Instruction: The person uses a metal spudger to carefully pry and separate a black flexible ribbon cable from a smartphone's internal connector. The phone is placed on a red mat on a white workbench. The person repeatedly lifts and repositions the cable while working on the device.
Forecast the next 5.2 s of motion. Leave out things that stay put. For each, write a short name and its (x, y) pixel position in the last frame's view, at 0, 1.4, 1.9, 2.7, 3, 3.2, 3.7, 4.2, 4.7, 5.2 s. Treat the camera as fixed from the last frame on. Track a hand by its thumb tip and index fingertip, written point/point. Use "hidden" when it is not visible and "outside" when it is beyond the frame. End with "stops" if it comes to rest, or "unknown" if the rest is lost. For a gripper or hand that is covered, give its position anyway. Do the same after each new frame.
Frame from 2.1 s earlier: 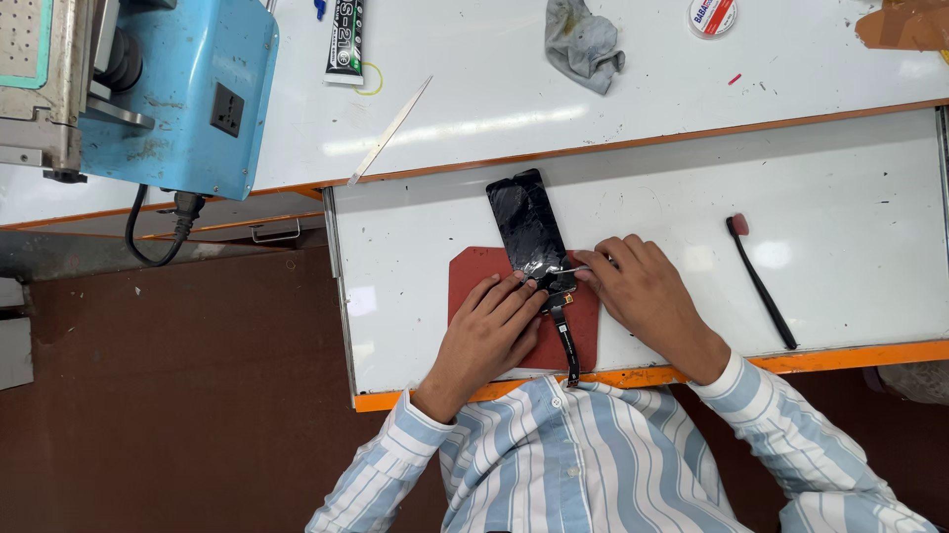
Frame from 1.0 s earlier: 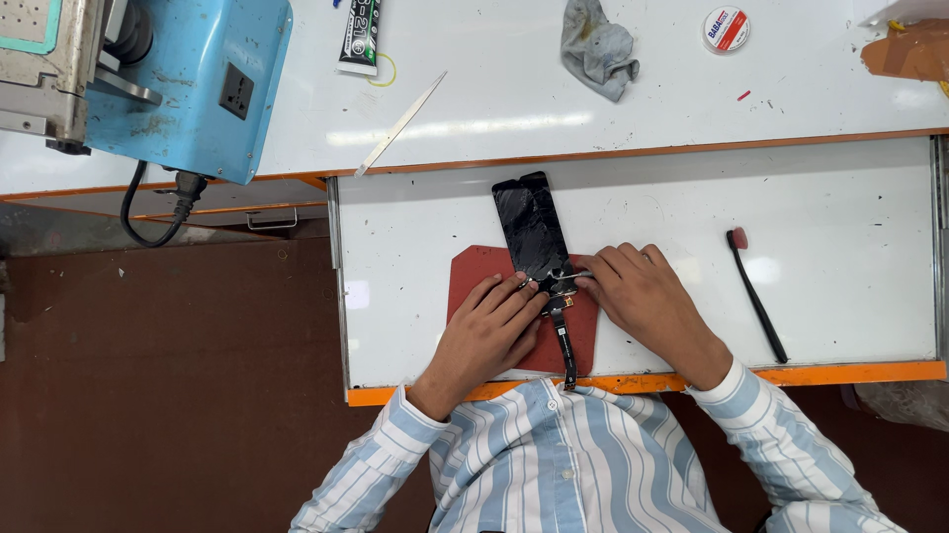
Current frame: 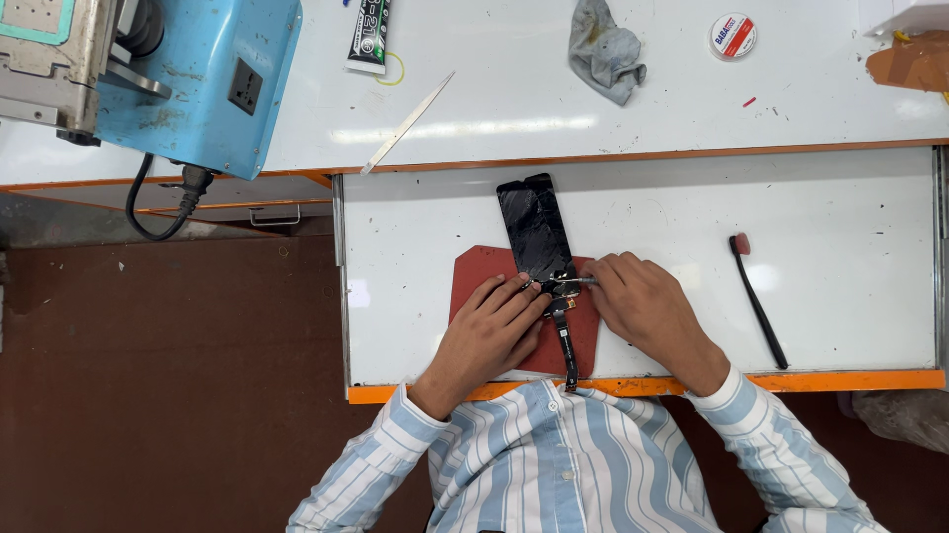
metal spudger with grey handle: (592, 280) (600, 283) (582, 310) (585, 367) (585, 389) (580, 405) (657, 290) (602, 308) (595, 318) (610, 303)
left hand: (539, 329)/(546, 299) (526, 336)/(546, 314) (572, 310)/(576, 297) (579, 356)/(582, 352) (573, 383)/(569, 379) (534, 387)/(524, 379) (367, 285)/(378, 307) (514, 276)/(526, 247) (539, 323)/(559, 264) (565, 314)/(570, 286)
right hand: (590, 286)/(591, 271) (585, 292)/(578, 281) (590, 308)/(576, 320) (607, 355)/(580, 375) (605, 374)/(580, 395) (601, 400)/(582, 425) (666, 279)/(638, 301) (592, 315)/(593, 300) (584, 325)/(587, 310) (602, 308)/(607, 291)

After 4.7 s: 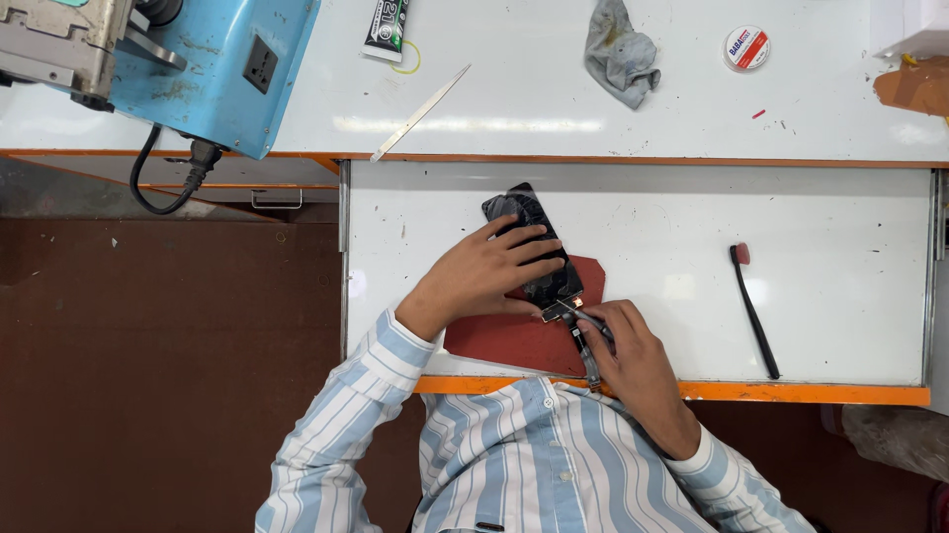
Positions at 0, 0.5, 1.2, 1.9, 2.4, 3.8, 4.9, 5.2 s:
metal spudger with grey handle: (592, 320) (608, 306) stops
left hand: (536, 322)/(560, 264) (562, 315)/(569, 287) (557, 322)/(574, 292) (558, 322)/(573, 293) (558, 322)/(575, 291) (565, 321)/(573, 291) stops
right hand: (581, 327)/(584, 312) (600, 310)/(605, 294) stops

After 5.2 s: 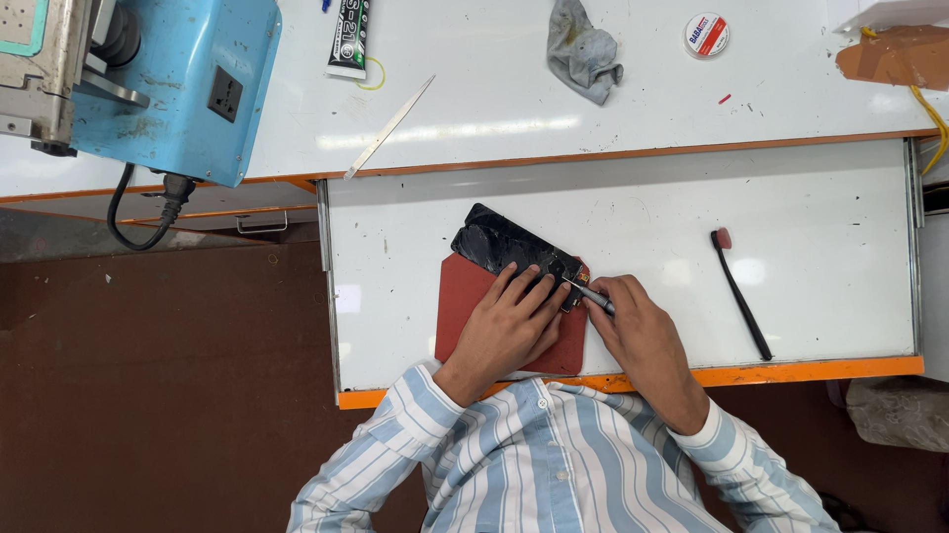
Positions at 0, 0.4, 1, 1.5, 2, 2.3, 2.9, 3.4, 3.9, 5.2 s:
metal spudger with grey handle: (596, 298) (596, 296) (594, 292) (594, 284) (597, 282) stops
right hand: (590, 308)/(598, 290) (586, 304)/(595, 287) (592, 304)/(599, 289) (593, 295)/(600, 278) (591, 293)/(594, 279) (595, 288)/(598, 275) stops

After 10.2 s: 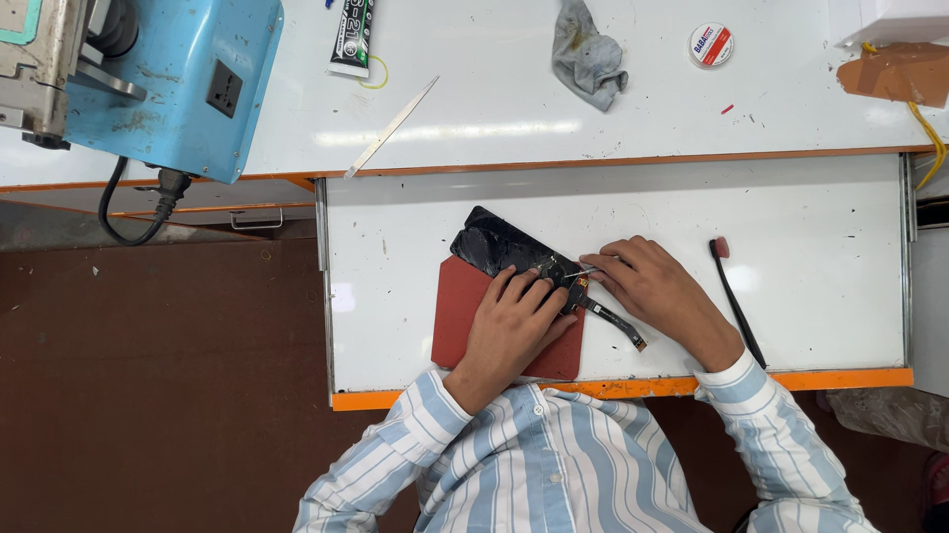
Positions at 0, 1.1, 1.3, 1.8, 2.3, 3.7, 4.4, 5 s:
metal spudger with grey handle: (596, 268) (594, 301) (594, 300) (592, 301) (593, 300) (623, 272) (617, 283) (606, 283)
left hand: (571, 319)/(563, 294) (548, 340)/(557, 323) (545, 335)/(558, 323) (547, 338)/(559, 324) (547, 336)/(560, 323) (564, 328)/(571, 304) (532, 331)/(554, 325) (511, 316)/(537, 302)
right hand: (595, 283)/(586, 261) (593, 310)/(595, 295) (596, 312)/(595, 287) (594, 310)/(594, 292) (594, 308)/(594, 292) (609, 279)/(604, 262) (605, 289)/(603, 273) (596, 292)/(593, 278)

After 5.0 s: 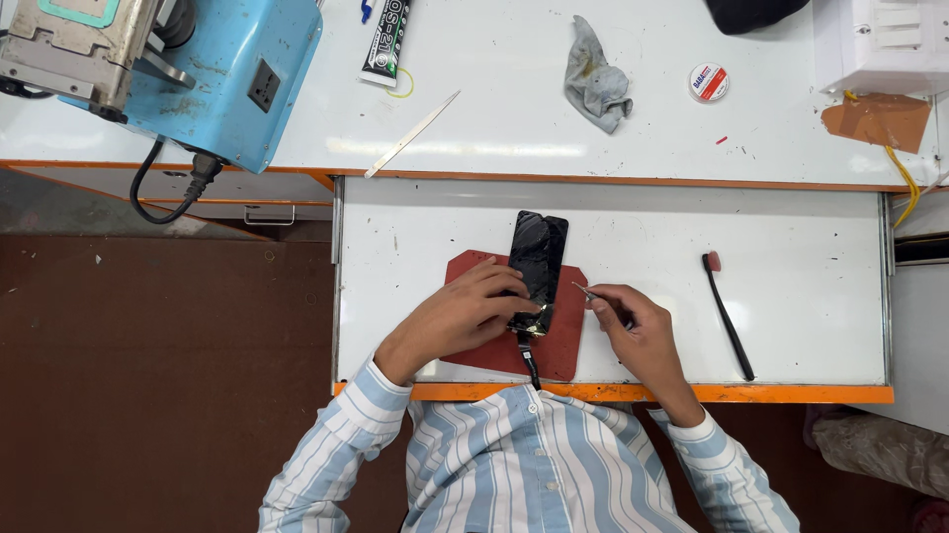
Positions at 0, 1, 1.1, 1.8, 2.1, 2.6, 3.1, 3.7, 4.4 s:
metal spudger with grey handle: (602, 299) (595, 351) (594, 355) (585, 342) (585, 359) (600, 322) (574, 329) (581, 338) (581, 336)
left hand: (509, 324)/(536, 312) (584, 341)/(587, 340) (579, 350)/(582, 346) (573, 340)/(580, 319) (565, 322)/(559, 321) (424, 228)/(411, 245) (543, 328)/(542, 308) (534, 341)/(544, 321) (545, 353)/(553, 326)
right hand: (593, 307)/(590, 294) (605, 331)/(584, 342) (605, 334)/(582, 348) (597, 327)/(586, 334) (598, 345)/(589, 357) (589, 330)/(585, 308) (572, 339)/(574, 322) (571, 342)/(578, 332) (569, 348)/(576, 328)

